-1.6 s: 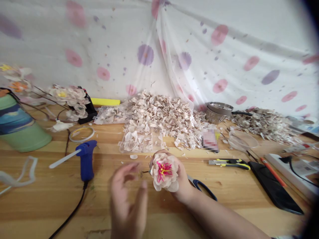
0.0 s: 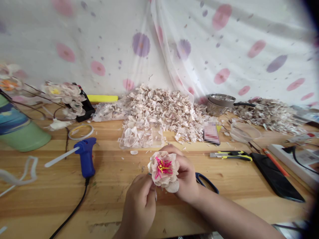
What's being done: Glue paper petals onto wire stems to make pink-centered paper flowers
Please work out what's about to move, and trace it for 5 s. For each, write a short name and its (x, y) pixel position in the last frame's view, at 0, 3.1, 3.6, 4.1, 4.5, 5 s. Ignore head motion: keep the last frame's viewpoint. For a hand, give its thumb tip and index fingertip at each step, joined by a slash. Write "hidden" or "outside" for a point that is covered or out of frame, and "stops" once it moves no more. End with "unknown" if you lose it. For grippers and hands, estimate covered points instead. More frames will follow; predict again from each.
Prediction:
pink-centered paper flower on a wire stem: (163, 170) hidden hidden (143, 175) (139, 144) (140, 144)
pale paper petal: hidden hidden (145, 135) (149, 148) (155, 168) (146, 156)
right hand: (151, 179)/(160, 177) (140, 137)/(140, 137) (147, 134)/(146, 135) unknown

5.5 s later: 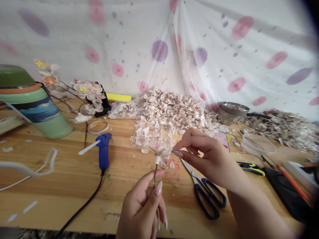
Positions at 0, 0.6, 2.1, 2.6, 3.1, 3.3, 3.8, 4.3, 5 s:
pink-centered paper flower on a wire stem: (160, 146) (164, 144) (165, 153) (161, 152) (162, 152) (163, 153) (163, 152) (163, 152) (165, 152)
pale paper petal: (167, 153) (169, 152) (168, 159) (168, 157) (168, 157) (168, 157) (169, 160) (169, 158) (171, 157)
left hand: (162, 180)/(163, 174) (164, 173)/(164, 170) (166, 164)/(162, 155) (159, 166)/(155, 152) (158, 167)/(154, 155) (158, 167)/(154, 155) (158, 167)/(155, 153) (155, 170)/(155, 154) (159, 167)/(158, 156)
right hand: (175, 151)/(173, 154) (178, 150)/(175, 153) (179, 159)/(175, 162) (179, 158)/(177, 161) (179, 156)/(176, 160) (179, 157)/(175, 160) (179, 160)/(175, 163) (180, 157)/(176, 161) (182, 158)/(177, 159)

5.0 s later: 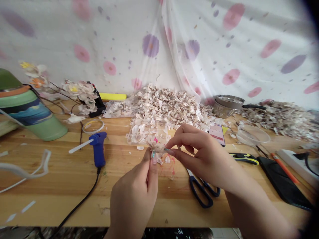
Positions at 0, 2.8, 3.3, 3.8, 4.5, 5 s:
pink-centered paper flower on a wire stem: (157, 147) (167, 227) (175, 216) (169, 206) (159, 151) (155, 156)
right hand: (171, 150)/(166, 152) (165, 202)/(160, 212) (164, 203)/(160, 212) (163, 190)/(160, 197) (158, 160)/(154, 161) (163, 149)/(161, 151)

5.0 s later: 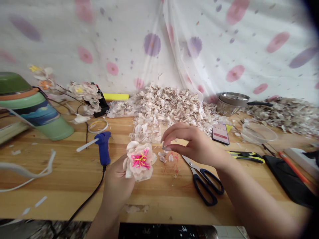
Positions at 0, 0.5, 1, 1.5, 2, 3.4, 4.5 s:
pink-centered paper flower on a wire stem: (158, 154) (155, 158) (151, 163) (150, 158) (148, 153) stops
pale paper petal: hidden hidden (162, 145) (162, 134) (158, 141) hidden hidden
right hand: (166, 147)/(164, 149) (160, 159)/(154, 163) (162, 144)/(158, 137) (165, 138)/(161, 128) (161, 148)/(159, 139) (150, 148)/(150, 150) (153, 146)/(151, 152)

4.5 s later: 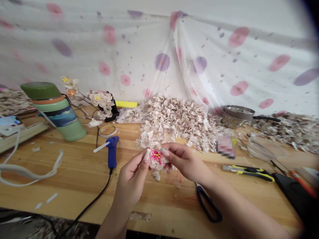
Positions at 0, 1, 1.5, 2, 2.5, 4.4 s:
pink-centered paper flower on a wire stem: (157, 158) (156, 159) (159, 160) (158, 160) (160, 157) (161, 176)
left hand: (150, 153)/(152, 148) (150, 155)/(152, 149) (153, 156)/(153, 148) (152, 154)/(153, 148) (143, 154)/(147, 147) (161, 170)/(166, 176)
right hand: (161, 153)/(158, 158) (159, 154)/(158, 158) (159, 153)/(159, 159) (159, 153)/(159, 159) (161, 152)/(162, 157) (161, 171)/(157, 154)

